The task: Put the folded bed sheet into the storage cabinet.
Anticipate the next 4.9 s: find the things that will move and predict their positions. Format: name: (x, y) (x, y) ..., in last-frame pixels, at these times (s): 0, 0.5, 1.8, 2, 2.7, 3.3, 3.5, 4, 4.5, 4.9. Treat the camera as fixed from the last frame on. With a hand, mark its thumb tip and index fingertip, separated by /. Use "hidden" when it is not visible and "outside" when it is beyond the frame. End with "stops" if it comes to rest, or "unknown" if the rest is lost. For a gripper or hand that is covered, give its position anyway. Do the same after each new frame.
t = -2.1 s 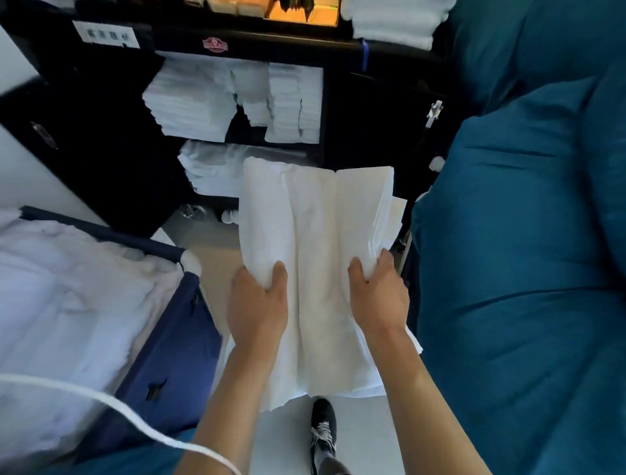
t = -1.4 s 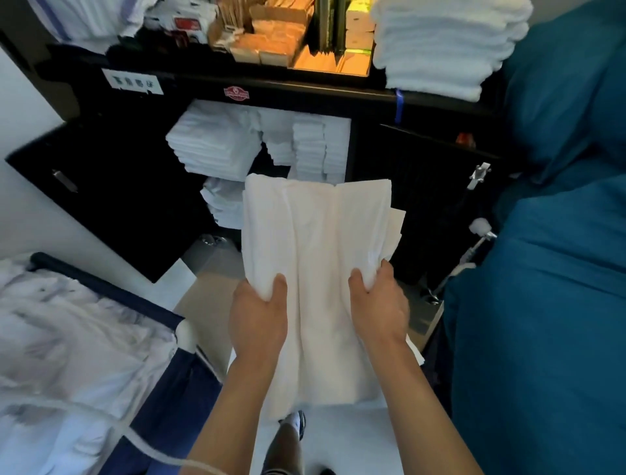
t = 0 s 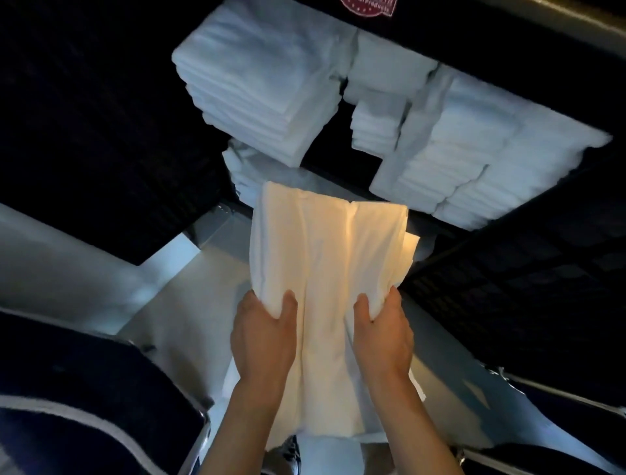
folded white bed sheet: (326, 311) (339, 279) (365, 238) (363, 239) (363, 241) (373, 228) (379, 221) (373, 222) stops
left hand: (287, 288)/(268, 299) (316, 264)/(299, 265) (349, 205)/(332, 208) (351, 214)/(325, 203) (341, 248)/(322, 225) (356, 217)/(340, 195) (364, 206)/(353, 184) (344, 208)/(331, 190) (334, 206)/(332, 191) (348, 233)/(352, 207)
right hand: (364, 294)/(377, 288) (366, 272)/(377, 267) (396, 221)/(405, 226) (387, 225)/(406, 225) (379, 243)/(409, 230) (392, 216)/(411, 212) (399, 210)/(419, 208) (391, 227)/(419, 214) (364, 246)/(384, 216) (380, 248)/(384, 217)

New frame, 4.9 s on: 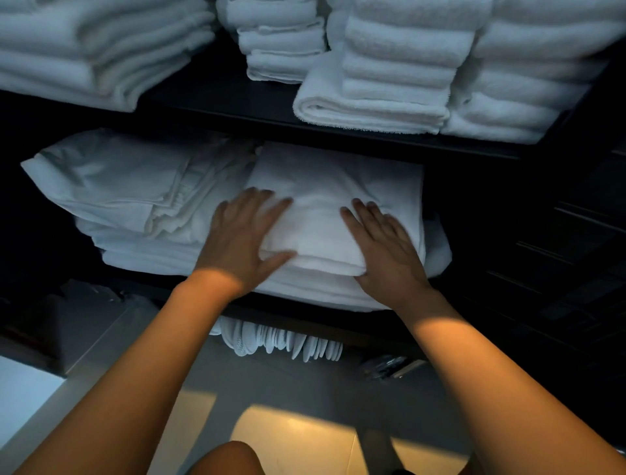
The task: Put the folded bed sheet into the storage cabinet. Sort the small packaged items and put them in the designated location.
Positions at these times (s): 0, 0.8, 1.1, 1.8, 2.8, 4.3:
folded white bed sheet: (331, 208) (330, 194) (329, 195) (328, 201) (328, 201) hidden
left hand: (293, 249)/(285, 197) (283, 231)/(305, 187) (289, 240)/(303, 185) (214, 273)/(197, 217) outside unknown
right hand: (360, 269)/(350, 207) (358, 248)/(348, 192) (347, 252)/(347, 192) (230, 277)/(220, 214) outside unknown

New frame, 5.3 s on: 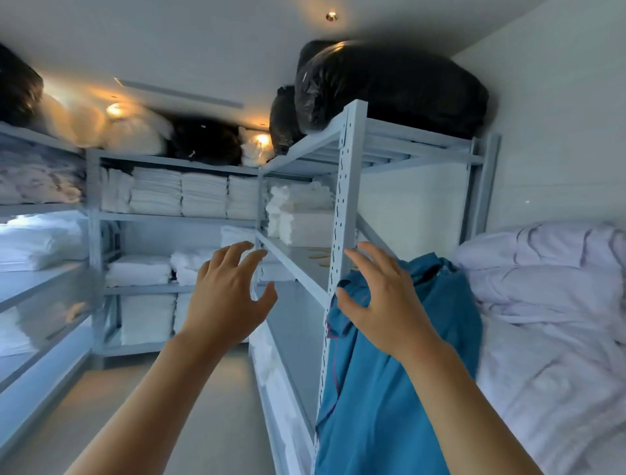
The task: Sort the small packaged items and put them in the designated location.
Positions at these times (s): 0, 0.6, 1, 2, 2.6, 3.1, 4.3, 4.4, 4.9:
left hand: (271, 287)/(263, 255) (158, 280)/(147, 256) (159, 257)/(148, 238) (188, 234)/(183, 223) (190, 230)/(188, 222) (217, 224)/(216, 217) (291, 222)/(299, 218) (295, 223)/(303, 220) (312, 228)/(320, 224)
right hand: (341, 287)/(347, 252) (232, 264)/(237, 237) (215, 244)/(218, 224) (213, 231)/(217, 220) (205, 226)/(210, 216) (231, 220)/(235, 213) (296, 225)/(304, 218) (299, 226)/(307, 220) (312, 227)/(320, 219)

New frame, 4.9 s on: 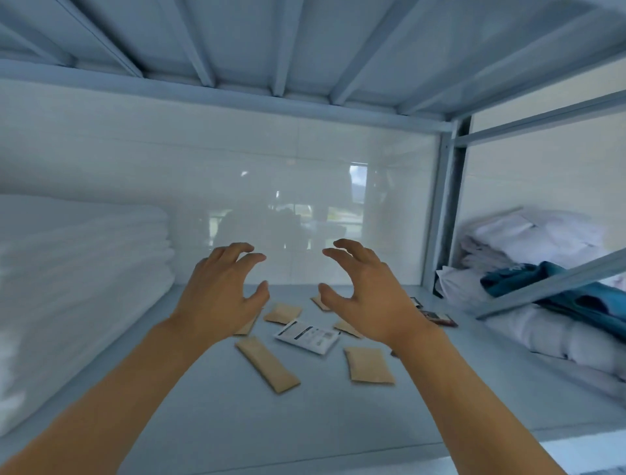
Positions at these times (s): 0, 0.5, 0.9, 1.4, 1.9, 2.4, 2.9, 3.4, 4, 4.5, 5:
long kraft paper packet: (267, 364) (267, 364) (258, 364) (264, 366) (233, 357) (223, 359) (208, 354) (209, 331) (261, 333) (253, 341) (254, 342)
long kraft paper packet: (247, 324) (247, 324) (247, 324) (247, 324) (247, 324) (258, 327) (247, 320) (243, 345) (276, 342) (265, 347) hidden
long kraft paper packet: hidden hidden (249, 318) (249, 318) (249, 318) (238, 320) (235, 329) (223, 358) hidden hidden hidden
long kraft paper packet: hidden hidden hidden (220, 361) (202, 353) (188, 359) (185, 375) hidden hidden hidden hidden
left hand: (263, 285)/(262, 260) (226, 315)/(214, 291) (213, 332)/(196, 327) (235, 348)/(249, 330) (218, 336)/(219, 325) (235, 350)/(214, 323) (220, 351)/(207, 334) (196, 347)/(189, 331) (265, 344)/(251, 335) (246, 349)/(244, 342) (265, 356)/(250, 337)
right hand: (322, 285)/(325, 250) (280, 345)/(270, 315) (276, 377)/(256, 354) (280, 372)/(261, 351) (238, 361)/(238, 357) (268, 332)/(237, 311) (263, 321)/(247, 315) (265, 333)/(237, 332) (290, 344)/(284, 322) (283, 348)/(268, 321) (284, 337)/(269, 324)

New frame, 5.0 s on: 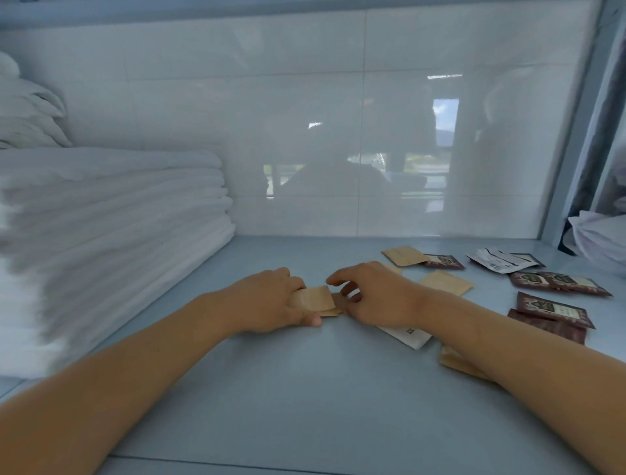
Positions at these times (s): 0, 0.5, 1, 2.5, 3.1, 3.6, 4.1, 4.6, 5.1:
long kraft paper packet: (311, 300) (312, 293) (385, 280) (354, 266) (347, 261) (320, 250) (325, 252) (345, 271) (339, 276)
square kraft paper packet: (463, 362) (463, 362) (466, 350) (427, 282) (405, 268) (370, 263) (357, 285) (354, 293) hidden
square kraft paper packet: (446, 284) (446, 284) (446, 284) (434, 290) (411, 279) hidden hidden hidden hidden
square kraft paper packet: (374, 267) (374, 267) (374, 267) (374, 267) (374, 267) (364, 265) (344, 285) hidden hidden
left hand: (321, 318)/(305, 293) (313, 304)/(294, 295) (385, 307)/(367, 283) (346, 279)/(335, 272) (338, 272)/(329, 265) (315, 261)/(316, 255) (334, 273)/(312, 264) (366, 302)/(341, 276) (350, 302)/(334, 279)
right hand: (345, 297)/(327, 279) (342, 318)/(334, 282) (456, 332)/(436, 287) (417, 290)/(429, 264) (401, 290)/(402, 243) (361, 278)/(369, 250) (354, 276)/(361, 261) (359, 282)/(362, 269) (383, 279)/(358, 268)

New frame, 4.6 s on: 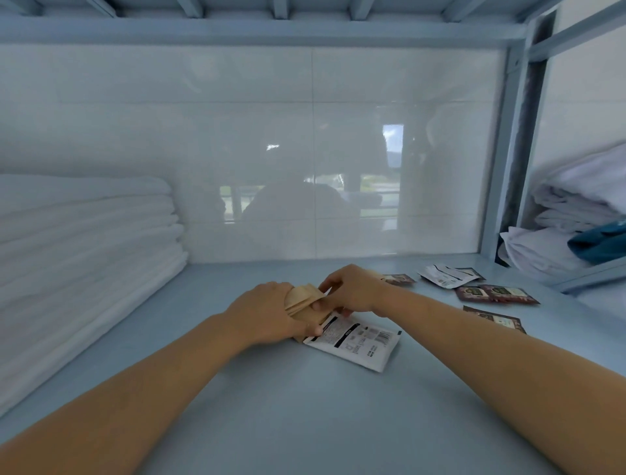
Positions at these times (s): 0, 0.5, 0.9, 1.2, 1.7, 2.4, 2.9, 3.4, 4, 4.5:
long kraft paper packet: (301, 298) (296, 303) (291, 304) (282, 300) (281, 288) (292, 290) (309, 303) (310, 295) (334, 298) (333, 303)
square kraft paper packet: hidden hidden (358, 277) (341, 280) (344, 280) (310, 321) hidden hidden hidden hidden
white printed sachet: (354, 341) (354, 341) (354, 341) (354, 341) (354, 341) (354, 341) (341, 348) (348, 338) (360, 342) (358, 339)
left hand: (323, 329)/(298, 303) (308, 330)/(292, 307) (289, 338)/(281, 314) (286, 329)/(270, 307) (282, 319)/(269, 296) (298, 322)/(288, 300) (322, 330)/(304, 308) (317, 319)/(307, 297) (354, 337)/(341, 292) (333, 336)/(334, 303)
right hand: (316, 308)/(319, 294) (340, 303)/(316, 294) (384, 285)/(373, 276) (366, 289)/(348, 287) (367, 286)/(345, 269) (339, 318)/(322, 312) (338, 338)/(333, 331) (357, 359)/(343, 315) (353, 317)/(349, 317) (444, 342)/(420, 292)

